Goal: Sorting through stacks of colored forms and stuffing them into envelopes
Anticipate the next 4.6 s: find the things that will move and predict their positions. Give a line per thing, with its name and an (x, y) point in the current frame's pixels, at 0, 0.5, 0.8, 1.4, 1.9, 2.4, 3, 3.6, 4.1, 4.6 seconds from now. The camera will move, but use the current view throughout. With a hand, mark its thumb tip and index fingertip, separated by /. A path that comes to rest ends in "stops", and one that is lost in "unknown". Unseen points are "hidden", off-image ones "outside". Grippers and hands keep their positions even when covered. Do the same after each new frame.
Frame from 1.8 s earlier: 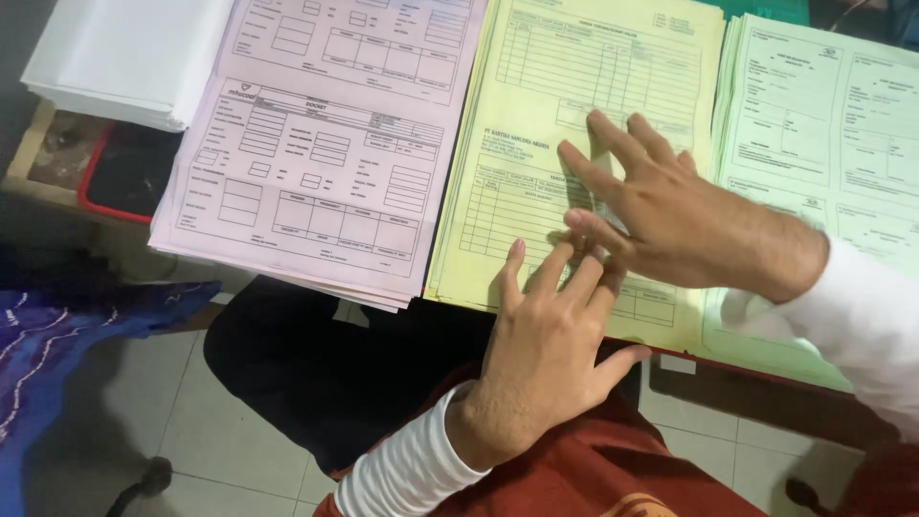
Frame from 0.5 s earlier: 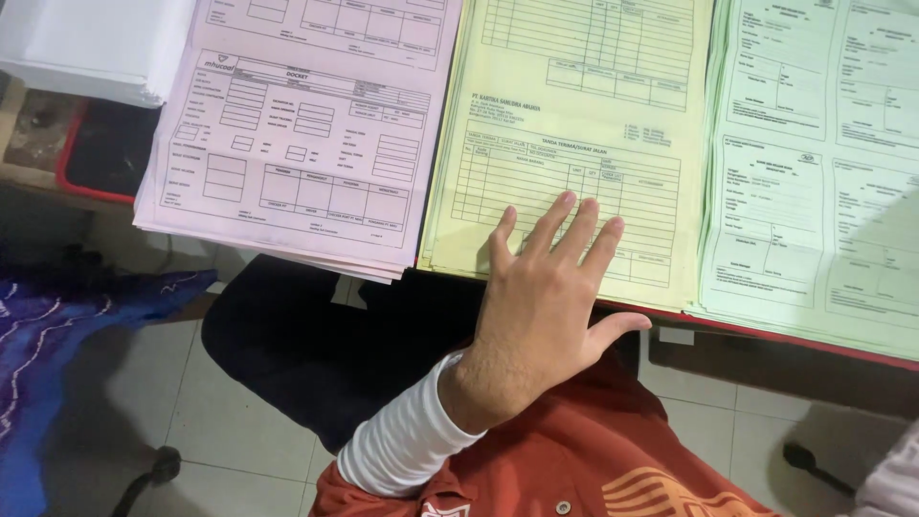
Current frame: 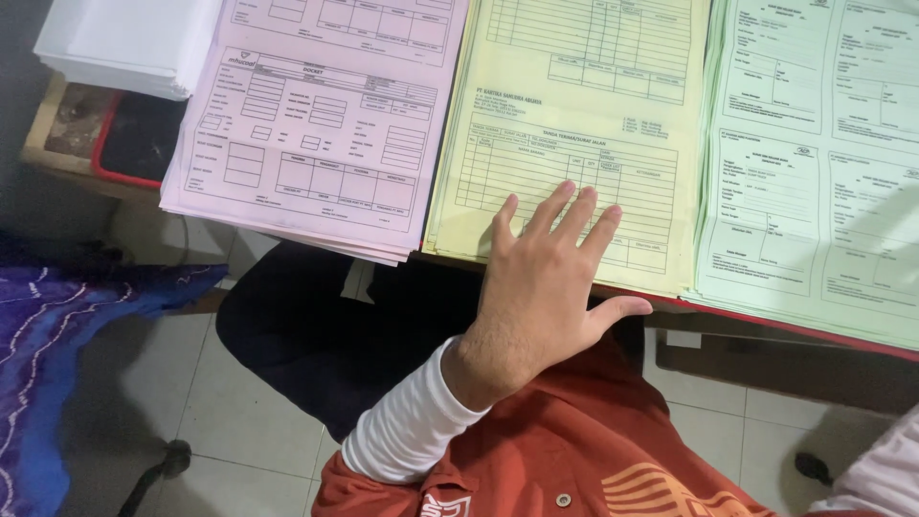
white envelope: hidden (788, 169) (600, 208) (477, 267) (518, 276) (513, 269) (520, 293) (511, 294) (473, 287) (467, 304)
creased pink form: hidden hidden hidden hidden hidden hidden hidden hidden (583, 279) (553, 316)
left hand: (652, 310)/(614, 211) (677, 328)/(637, 187) (521, 313)/(523, 294) (413, 315)/(399, 292) (420, 324)/(413, 309) (429, 339)/(420, 336) (436, 345)/(423, 332) (432, 345)/(423, 339) (402, 324)/(395, 319) (401, 337)/(420, 324)

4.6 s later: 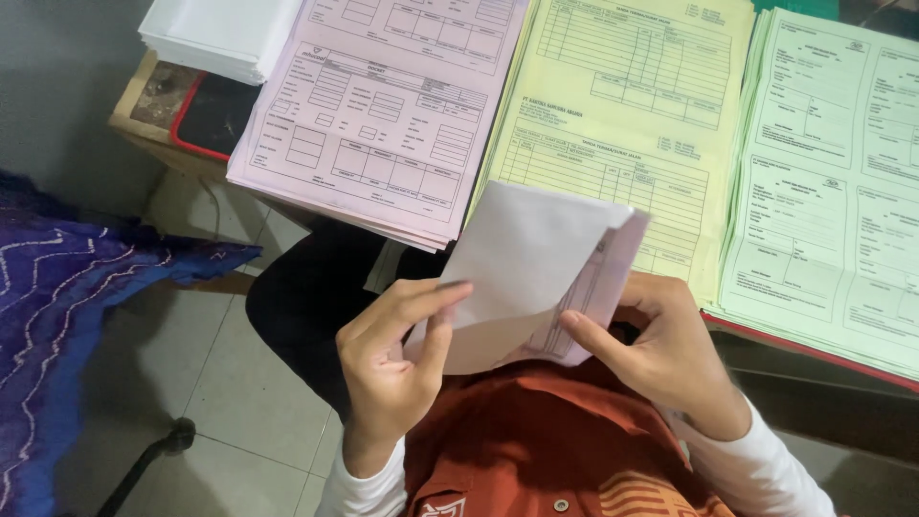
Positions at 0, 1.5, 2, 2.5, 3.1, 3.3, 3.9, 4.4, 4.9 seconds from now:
white envelope: (514, 273) (420, 239) (470, 307) (129, 82) outside outside (205, 20) stops
creased pink form: (592, 294) (692, 189) (692, 189) (692, 189) (692, 189) (692, 189) (692, 189) (692, 189) (709, 204)
left hand: (446, 303)/(466, 290) (418, 297)/(334, 265) (313, 363)/(324, 246) (105, 92)/outside (274, 16)/outside (282, 36)/outside (308, 15)/outside (563, 300)/(566, 262) (606, 308)/(581, 239)
right hand: (562, 316)/(564, 332) (573, 285)/(579, 247) (619, 280)/(611, 264) (639, 257)/(647, 204) (532, 264)/(529, 243) (512, 262)/(507, 247) (587, 255)/(587, 244) (683, 344)/(675, 285) (723, 287)/(724, 306)

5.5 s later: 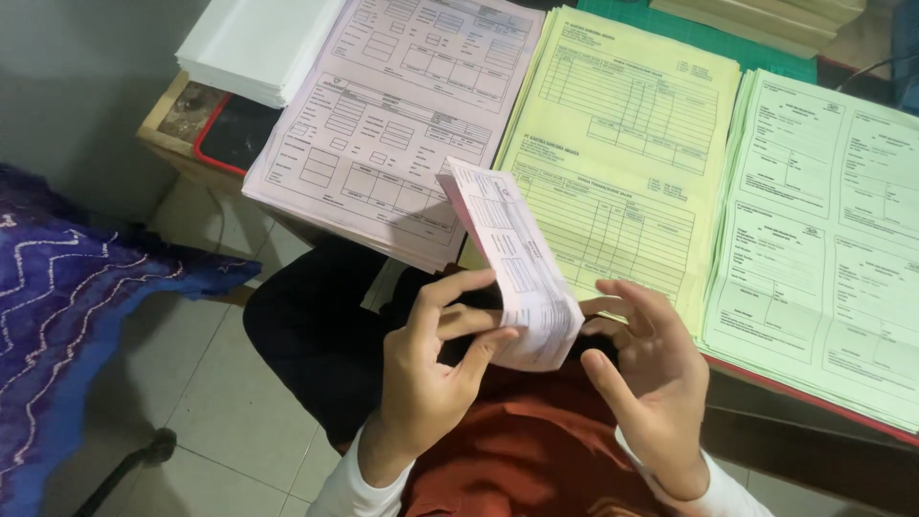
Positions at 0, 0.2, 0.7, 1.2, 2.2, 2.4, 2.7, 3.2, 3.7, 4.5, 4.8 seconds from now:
creased pink form: (514, 266) (469, 305) (588, 327) (544, 300) (556, 293) (570, 283) (582, 292) (582, 256) (562, 179) (556, 190) (556, 190)
left hand: (512, 330)/(483, 278) (513, 383)/(509, 352) (499, 416)/(491, 400) (489, 370)/(486, 353) (396, 314)/(369, 337) (412, 306)/(419, 276) (428, 355)/(471, 299) (404, 279)/(390, 271) (441, 152)/(440, 134) (624, 313)/(613, 281) (604, 290)/(605, 296)
right hand: (587, 351)/(616, 284) (573, 362)/(589, 286) (538, 356)/(529, 327) (557, 332)/(550, 322) (695, 303)/(702, 301) (707, 295)/(710, 306) (723, 295)/(724, 302) (755, 282)/(780, 327) (718, 228)/(718, 213) (695, 292)/(662, 260) (670, 286)/(618, 246)

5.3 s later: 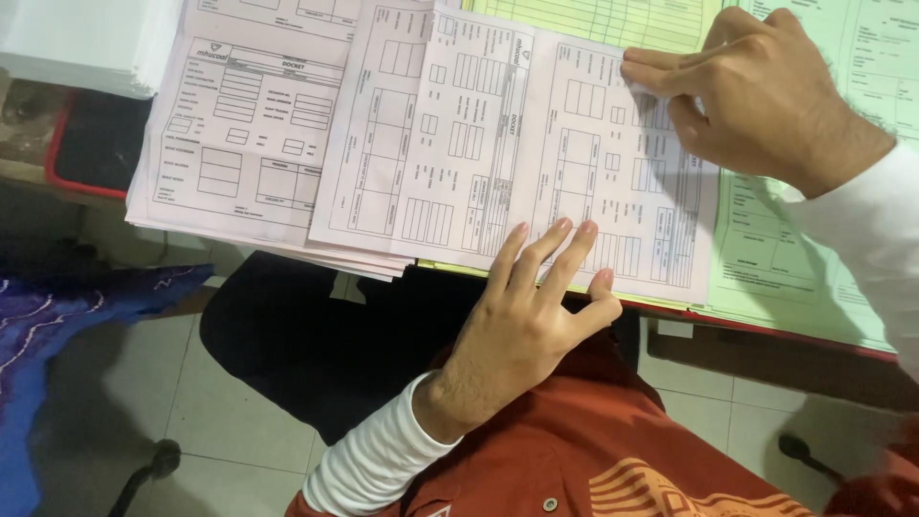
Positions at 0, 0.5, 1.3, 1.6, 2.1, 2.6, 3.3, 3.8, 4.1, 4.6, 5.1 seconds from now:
creased pink form: (524, 151) (524, 151) (524, 151) (524, 151) (524, 151) (524, 151) (524, 151) (524, 151) (524, 151) (555, 167) (509, 148)
left hand: (594, 278)/(598, 288) (567, 305)/(520, 247) (517, 293)/(425, 216) (488, 296)/(400, 229) (491, 300)/(402, 228) (492, 301)/(405, 227) (475, 290)/(420, 229) (409, 270)/(409, 219) (430, 274)/(425, 238) (447, 230)/(445, 238) (425, 280)/(400, 290)
right hand: (680, 78)/(627, 73) (650, 62)/(605, 74) (560, 45)/(537, 63) (546, 28)/(508, 66) (467, 97)/(425, 129) (492, 6)/(463, 32) (641, 216)/(632, 197) (648, 225)/(649, 159) (652, 304)/(630, 215) (605, 333)/(607, 264) (739, 194)/(735, 178)

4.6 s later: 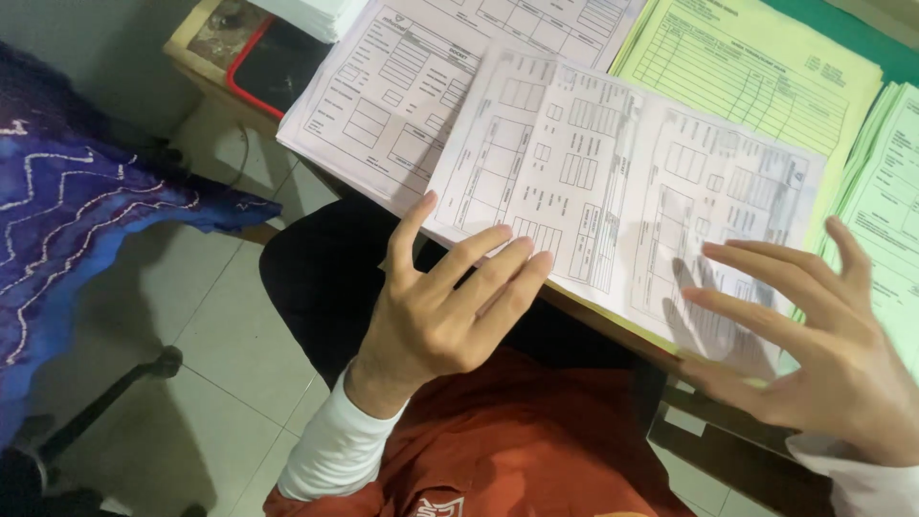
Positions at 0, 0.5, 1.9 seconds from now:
creased pink form: (629, 198) (585, 176) (418, 129)
left hand: (540, 257)/(540, 265) (504, 308)/(495, 317) (510, 305)/(457, 207)
right hand: (682, 370)/(692, 297) (827, 229)/(826, 213) (488, 109)/(463, 43)

